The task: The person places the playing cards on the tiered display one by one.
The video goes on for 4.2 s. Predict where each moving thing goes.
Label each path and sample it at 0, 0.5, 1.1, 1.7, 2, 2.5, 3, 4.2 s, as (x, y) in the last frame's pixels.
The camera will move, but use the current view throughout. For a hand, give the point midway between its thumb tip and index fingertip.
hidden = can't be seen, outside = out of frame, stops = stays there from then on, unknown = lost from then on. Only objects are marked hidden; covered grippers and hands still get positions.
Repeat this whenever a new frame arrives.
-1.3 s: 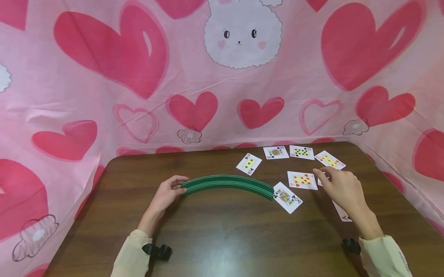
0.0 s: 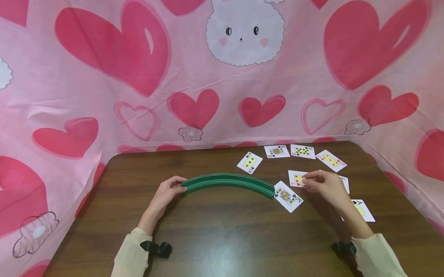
king of clubs playing card: (288, 197) (288, 197) (288, 197) (287, 200) (287, 200) (286, 203) (280, 205) (285, 202)
right hand: (305, 180) (301, 183) (298, 187) (294, 190) (294, 188) (294, 185) (289, 192) (292, 201)

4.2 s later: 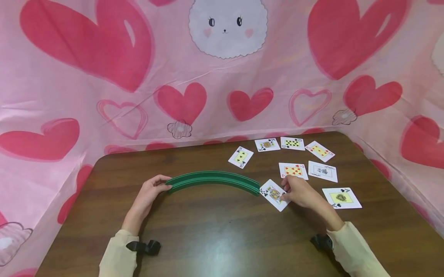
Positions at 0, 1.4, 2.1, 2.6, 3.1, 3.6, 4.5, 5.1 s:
king of clubs playing card: (275, 195) (276, 194) (283, 172) (271, 148) (260, 135) (250, 125) (235, 129) (234, 129)
green curved tiered card holder: (215, 177) (215, 178) (217, 178) (222, 180) stops
left hand: (169, 183) (170, 184) (172, 184) (177, 186) stops
right hand: (282, 194) (283, 192) (294, 174) (281, 152) (268, 138) (261, 127) (248, 125) (245, 126)

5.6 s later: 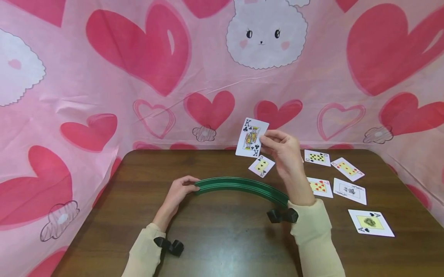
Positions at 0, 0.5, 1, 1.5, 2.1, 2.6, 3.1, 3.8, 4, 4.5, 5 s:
king of clubs playing card: (252, 138) (241, 143) (234, 146) (229, 152) (222, 162) (214, 169) (212, 170) (210, 171) stops
right hand: (263, 134) (252, 139) (244, 145) (238, 150) (229, 158) (222, 163) (220, 164) (218, 166) (217, 167) stops

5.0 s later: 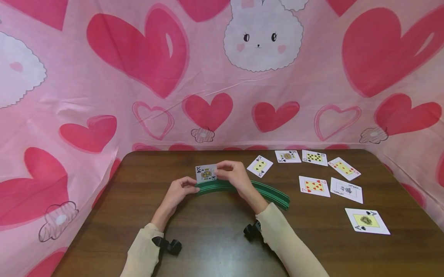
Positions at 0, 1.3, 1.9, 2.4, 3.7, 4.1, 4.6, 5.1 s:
three of clubs playing card: (260, 166) (260, 166) (260, 166) (260, 167) (296, 191) (298, 195) (297, 199) (304, 199)
right hand: (214, 170) (212, 174) (216, 171) (256, 169) (296, 189) (298, 193) (299, 192) (301, 185)

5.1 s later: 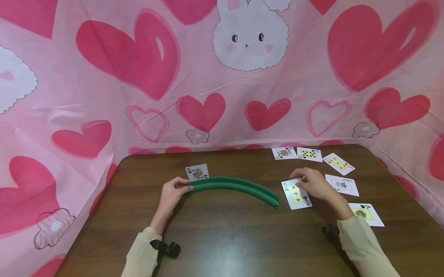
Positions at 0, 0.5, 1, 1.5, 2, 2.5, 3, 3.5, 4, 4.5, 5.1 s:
three of clubs playing card: (297, 194) (299, 190) (299, 189) (297, 186) (298, 187) (317, 178) (315, 180) (316, 179) (313, 180) (305, 175) (306, 170)
right hand: (295, 181) (297, 177) (299, 175) (302, 175) (304, 180) (325, 173) (324, 174) (327, 173) (322, 173) (314, 168) (315, 162)

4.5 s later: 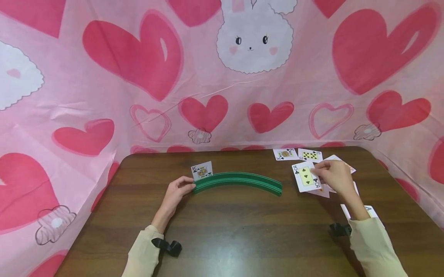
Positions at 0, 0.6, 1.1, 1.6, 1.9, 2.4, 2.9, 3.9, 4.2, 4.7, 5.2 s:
three of clubs playing card: (307, 176) (307, 171) (306, 167) (307, 167) (307, 167) (307, 167) (307, 168) (304, 161) (293, 151) (279, 144) (275, 142)
right hand: (315, 170) (316, 164) (316, 162) (315, 160) (316, 161) (315, 161) (314, 160) (314, 152) (304, 145) (291, 140) (286, 133)

